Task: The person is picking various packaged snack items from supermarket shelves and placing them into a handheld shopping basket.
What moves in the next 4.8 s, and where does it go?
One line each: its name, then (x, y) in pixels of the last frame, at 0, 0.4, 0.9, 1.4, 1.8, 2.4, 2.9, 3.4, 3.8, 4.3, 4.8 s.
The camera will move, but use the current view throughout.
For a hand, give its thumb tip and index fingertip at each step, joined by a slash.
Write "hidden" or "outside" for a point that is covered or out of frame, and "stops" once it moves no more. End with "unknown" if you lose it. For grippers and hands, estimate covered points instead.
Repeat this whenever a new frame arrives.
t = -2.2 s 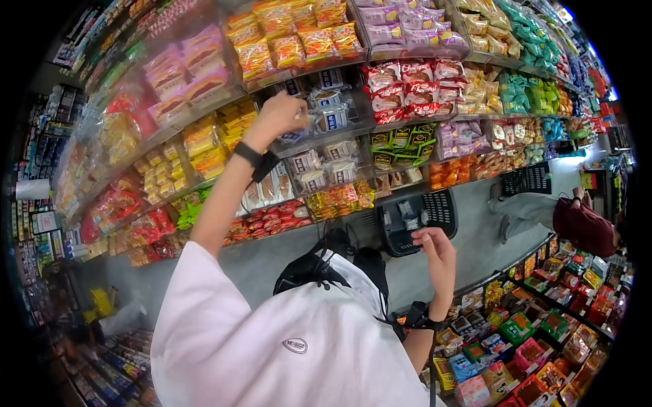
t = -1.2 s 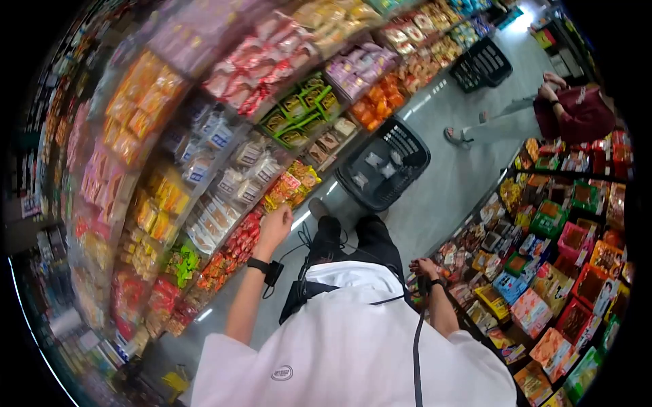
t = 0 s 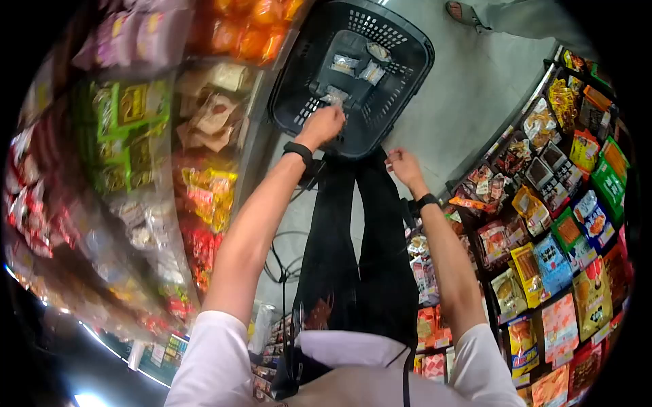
wrapped bread with brown label: (335, 97) (335, 97) (337, 94) (361, 82) (424, 130) outside outside outside (157, 401) (129, 300) (137, 226)
left hand: (341, 115)/(339, 117) (338, 109)/(337, 105) (340, 111)/(342, 100) (364, 101)/(358, 72) (416, 198)/(407, 69) unknown
right hand: (391, 155)/(390, 153) (382, 116)/(394, 114) (382, 114)/(394, 111) (387, 123)/(409, 117) (468, 124)/(429, 92) outside outside outside outside (159, 371)/(154, 353) (193, 372)/(192, 354)

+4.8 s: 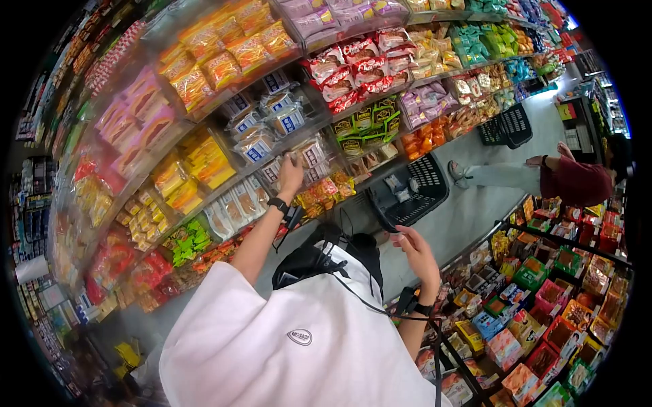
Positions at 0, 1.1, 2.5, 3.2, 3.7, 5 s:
wrapped bread with blue label: (393, 183) (393, 183) (393, 183) (395, 181) (394, 188) (504, 260)
left hand: (300, 156)/(290, 154) (302, 251)/(304, 252) (405, 197)/(403, 197) (392, 189)/(395, 185) (393, 196)/(396, 190) (500, 273)/(492, 239)
right hand: (400, 236)/(397, 229) (420, 296)/(411, 299) (418, 249)/(414, 249) (416, 213)/(420, 217) (416, 213)/(421, 216) (509, 291)/(525, 232)

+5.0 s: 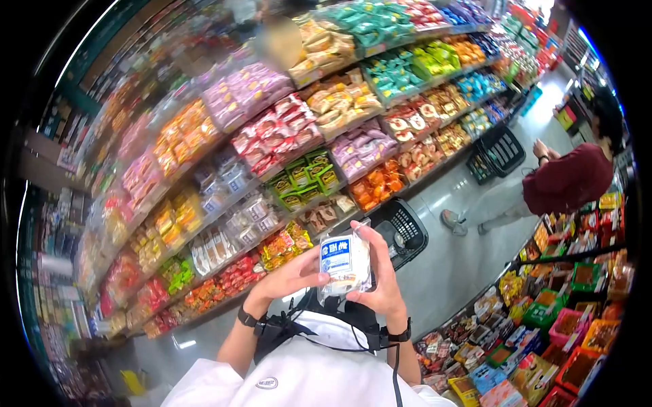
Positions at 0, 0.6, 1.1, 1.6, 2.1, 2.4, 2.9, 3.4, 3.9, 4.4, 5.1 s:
wrapped bread with blue label: (343, 265) (224, 253) (200, 252) (206, 244) (230, 250) (238, 254) (235, 261) (234, 266) (239, 267) (237, 264) (228, 266)
left hand: (330, 277)/(339, 247) (211, 277)/(204, 239) (177, 260)/(181, 238) (184, 252)/(186, 231) (210, 269)/(211, 241) (220, 273)/(218, 241) (220, 281)/(219, 255) (216, 286)/(215, 268) (215, 287)/(215, 262) (213, 285)/(211, 246) (206, 276)/(200, 237)
right hand: (341, 298)/(361, 227) (226, 273)/(240, 233) (195, 243)/(205, 233) (207, 237)/(215, 220) (236, 232)/(236, 224) (243, 236)/(239, 232) (234, 245)/(233, 240) (235, 242)/(234, 244) (248, 245)/(257, 253) (245, 244)/(253, 253) (238, 249)/(245, 257)

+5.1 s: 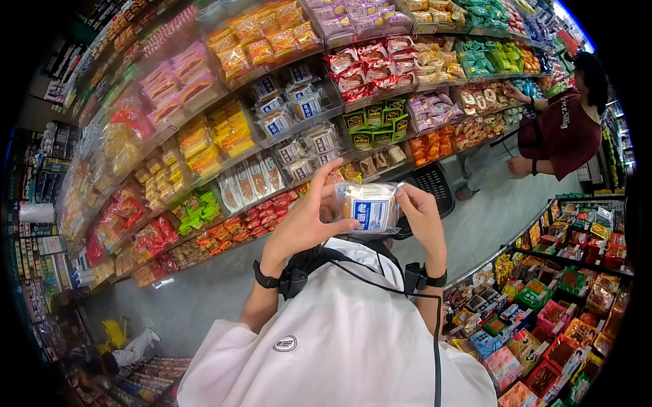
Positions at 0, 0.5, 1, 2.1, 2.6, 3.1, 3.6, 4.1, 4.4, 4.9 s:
wrapped bread with blue label: (368, 209) (301, 126) (311, 100) (311, 106) stops
wrapped bread with blue label: hidden (410, 208) (410, 208) (410, 208) (410, 208) (410, 208) (410, 208) (409, 208) (441, 205) (489, 224)
left hand: (353, 222)/(342, 166) (291, 137)/(281, 112) (310, 109)/(303, 96) (382, 204)/(382, 203) (421, 212)/(419, 211) (421, 208)/(421, 205) (405, 212)/(407, 206) (413, 214)/(414, 210) (451, 206)/(454, 202) (506, 222)/(510, 217)
right hand: (397, 189)/(395, 200) (435, 203)/(426, 198) (410, 273)/(403, 274) (433, 273)/(427, 273) (428, 256)/(423, 256) (427, 218)/(432, 223) (429, 217)/(433, 221) (431, 216)/(436, 221) (450, 207)/(458, 204) (506, 235)/(505, 210)

